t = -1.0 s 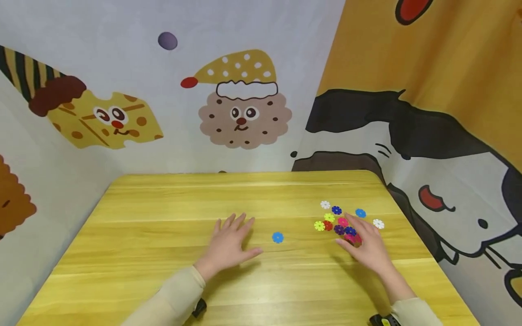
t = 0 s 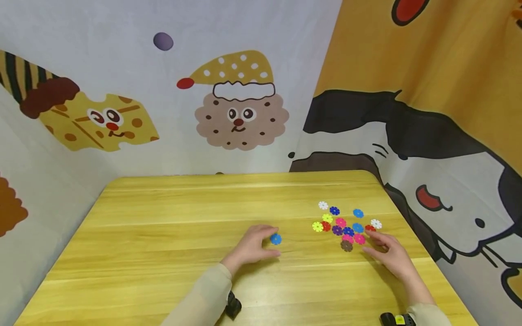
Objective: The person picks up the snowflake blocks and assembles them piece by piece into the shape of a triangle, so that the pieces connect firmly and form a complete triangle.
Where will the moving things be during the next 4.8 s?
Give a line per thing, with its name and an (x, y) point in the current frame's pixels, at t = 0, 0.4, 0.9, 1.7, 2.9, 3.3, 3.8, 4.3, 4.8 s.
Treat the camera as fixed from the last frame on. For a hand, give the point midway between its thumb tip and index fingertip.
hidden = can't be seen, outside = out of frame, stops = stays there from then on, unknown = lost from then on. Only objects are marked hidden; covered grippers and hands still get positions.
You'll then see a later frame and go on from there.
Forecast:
pink snowflake block: (360, 239) (360, 239) (360, 239) (360, 240) (286, 232) (285, 232) (283, 232) stops
right hand: (367, 240) (363, 241) (362, 241) (362, 241) (290, 233) (288, 234) (286, 234) stops

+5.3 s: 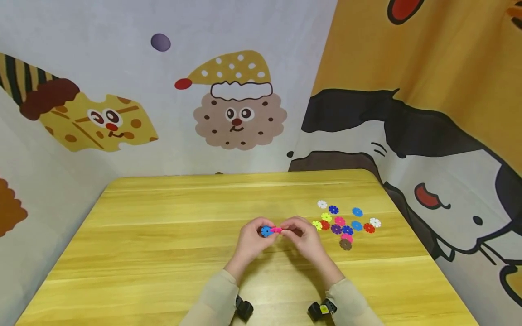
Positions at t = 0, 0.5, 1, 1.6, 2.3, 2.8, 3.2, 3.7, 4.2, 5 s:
light blue snowflake block: (266, 232) (261, 230) (261, 232) (257, 232) stops
pink snowflake block: (277, 230) (272, 229) (272, 231) (267, 232) (265, 230) (269, 231) (270, 232) (269, 233) (268, 233) (264, 231)
red snowflake block: (369, 227) (369, 227) (369, 227) (369, 228) (369, 235) (316, 228) (286, 232) (279, 235) (278, 234) (271, 231)
right hand: (284, 230) (341, 223) (375, 227) (372, 229) (370, 232) (319, 227) (289, 230) (282, 234) (281, 230) (307, 226)

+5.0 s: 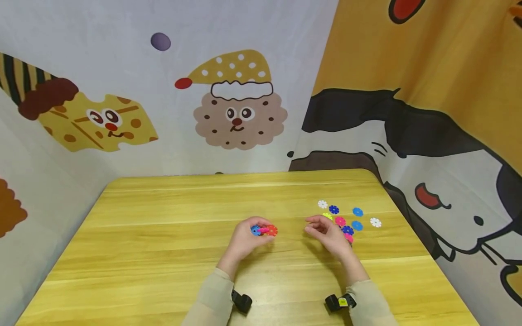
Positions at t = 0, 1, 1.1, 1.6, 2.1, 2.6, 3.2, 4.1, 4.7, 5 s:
brown snowflake block: hidden (346, 244) (346, 244) (346, 239) (315, 233) (287, 234) (285, 233) (284, 229) stops
right hand: (308, 226) (347, 243) (347, 244) (351, 238) (319, 233) (293, 236) (290, 235) (289, 231) (295, 228) (321, 224)

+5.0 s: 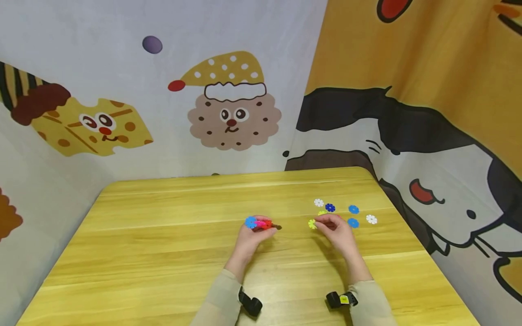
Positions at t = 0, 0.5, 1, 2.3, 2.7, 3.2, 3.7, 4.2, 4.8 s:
light blue snowflake block: (250, 222) (249, 222) (249, 221) (252, 223) (252, 224) (254, 224) (260, 209) (268, 203) (257, 203)
pink snowflake block: (259, 224) (258, 223) (258, 223) (261, 225) (261, 225) (262, 226) (266, 216) (271, 210) (262, 211)
pink snowflake block: (343, 236) (343, 236) (342, 235) (290, 233) (288, 233) (286, 236) (282, 236) (282, 235) (276, 232)
right hand: (317, 222) (346, 234) (344, 237) (292, 231) (290, 232) (287, 233) (286, 234) (286, 233) (327, 224)

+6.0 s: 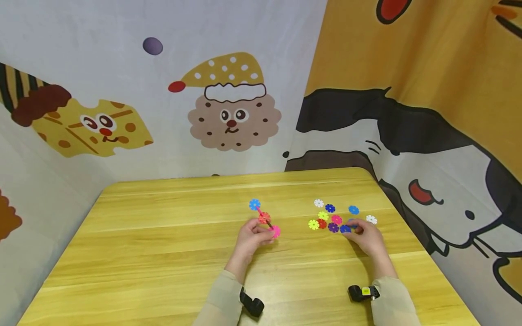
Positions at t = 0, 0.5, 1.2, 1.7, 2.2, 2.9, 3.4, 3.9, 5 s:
light blue snowflake block: (254, 205) (253, 206) (251, 205) (248, 206) (248, 207) (247, 205) (244, 204) (242, 203) (246, 201)
pink snowflake block: (259, 212) (259, 212) (257, 212) (255, 212) (254, 213) (254, 211) (249, 209) stops
red snowflake block: (264, 218) (264, 218) (261, 217) (260, 217) (260, 216) (260, 215) (254, 214) stops
brown snowflake block: (270, 225) (270, 225) (268, 223) (267, 222) (267, 222) (267, 220) (261, 219) stops
pink snowflake block: (276, 232) (275, 232) (275, 230) (274, 229) (275, 227) (273, 224) (267, 224) (265, 224) (262, 225)
dark blue snowflake block: (345, 229) (337, 232) (288, 235) (281, 233) (281, 232) (281, 231) (276, 233) (273, 233) (269, 235)
right hand: (348, 231) (341, 232) (294, 238) (286, 238) (285, 238) (285, 234) (301, 228) (338, 225) (336, 228)

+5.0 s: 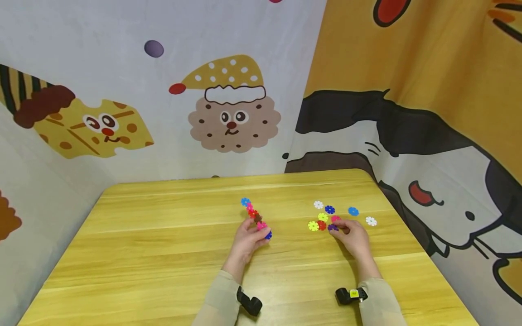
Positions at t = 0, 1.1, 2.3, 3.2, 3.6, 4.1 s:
light blue snowflake block: (245, 202) (247, 198) (252, 198) stops
purple snowflake block: (333, 227) (314, 228) (278, 232) stops
right hand: (335, 229) (319, 228) (281, 233) (280, 233) (296, 228) (341, 222)

